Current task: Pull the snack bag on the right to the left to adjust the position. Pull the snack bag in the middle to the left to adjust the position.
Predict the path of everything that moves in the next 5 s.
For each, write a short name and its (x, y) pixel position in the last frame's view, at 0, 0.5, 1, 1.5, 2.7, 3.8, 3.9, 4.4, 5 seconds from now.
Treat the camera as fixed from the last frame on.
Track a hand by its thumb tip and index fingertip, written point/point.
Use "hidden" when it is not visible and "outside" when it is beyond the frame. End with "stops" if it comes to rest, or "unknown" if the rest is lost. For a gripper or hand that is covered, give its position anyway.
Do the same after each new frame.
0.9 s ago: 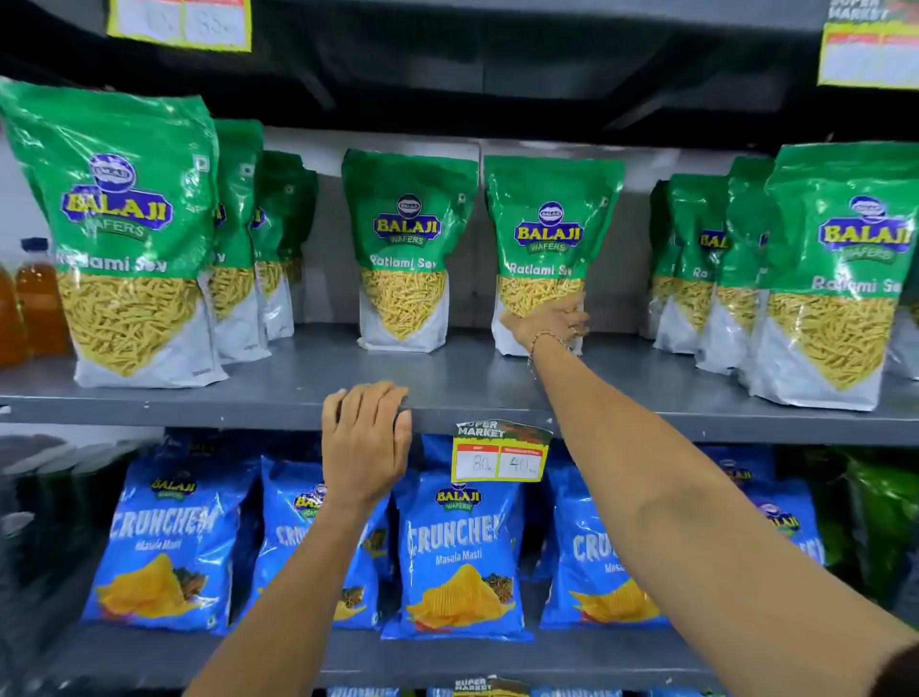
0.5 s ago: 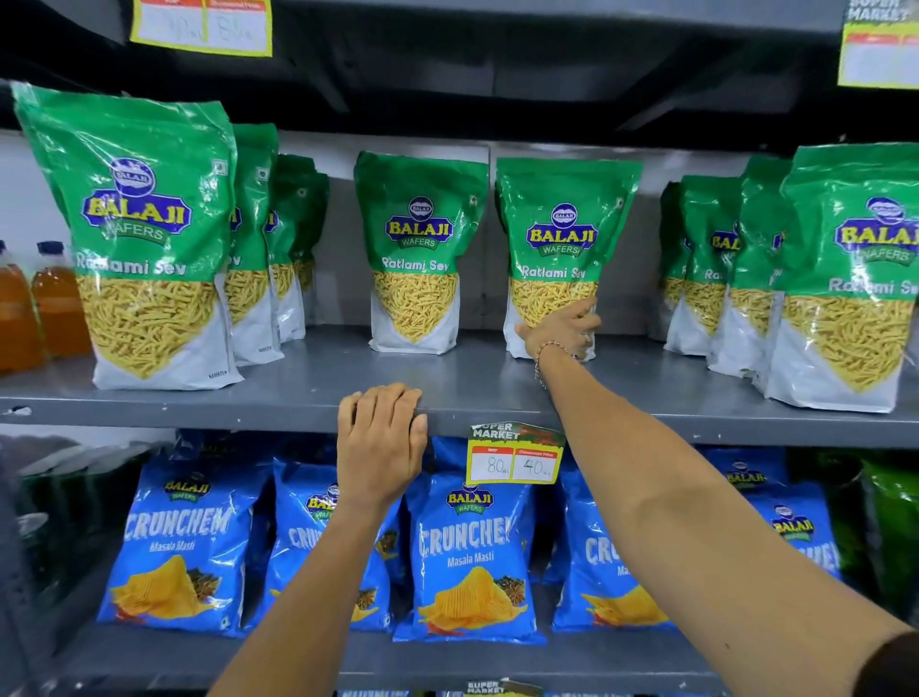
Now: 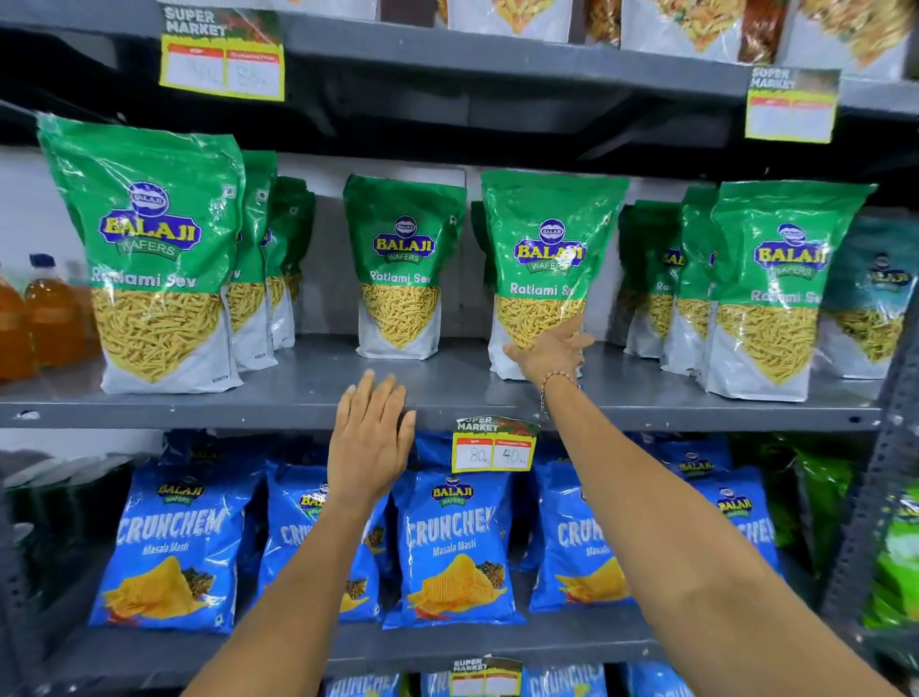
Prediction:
green Balaji Ratlami Sev bag: (546, 276) (558, 277) (566, 277) (566, 277) (551, 277) (536, 276) stops
green Balaji Ratlami Sev bag: (402, 267) (402, 267) (402, 267) (402, 267) (402, 267) (387, 267) (387, 267) (375, 267) (359, 271)
left hand: (405, 409)/(392, 391) (405, 412)/(392, 401) (405, 411)/(393, 401) (405, 411)/(392, 401) (389, 408)/(384, 395) (258, 403)/(257, 385) (258, 404)/(257, 385) (259, 403)/(257, 389) (256, 408)/(254, 394)
right hand: (506, 346)/(584, 317) (514, 360)/(600, 326) (518, 366)/(607, 330) (521, 359)/(608, 330) (513, 345)/(583, 317) (358, 322)/(430, 297) (362, 321)/(426, 297) (349, 328)/(413, 303) (328, 350)/(411, 314)

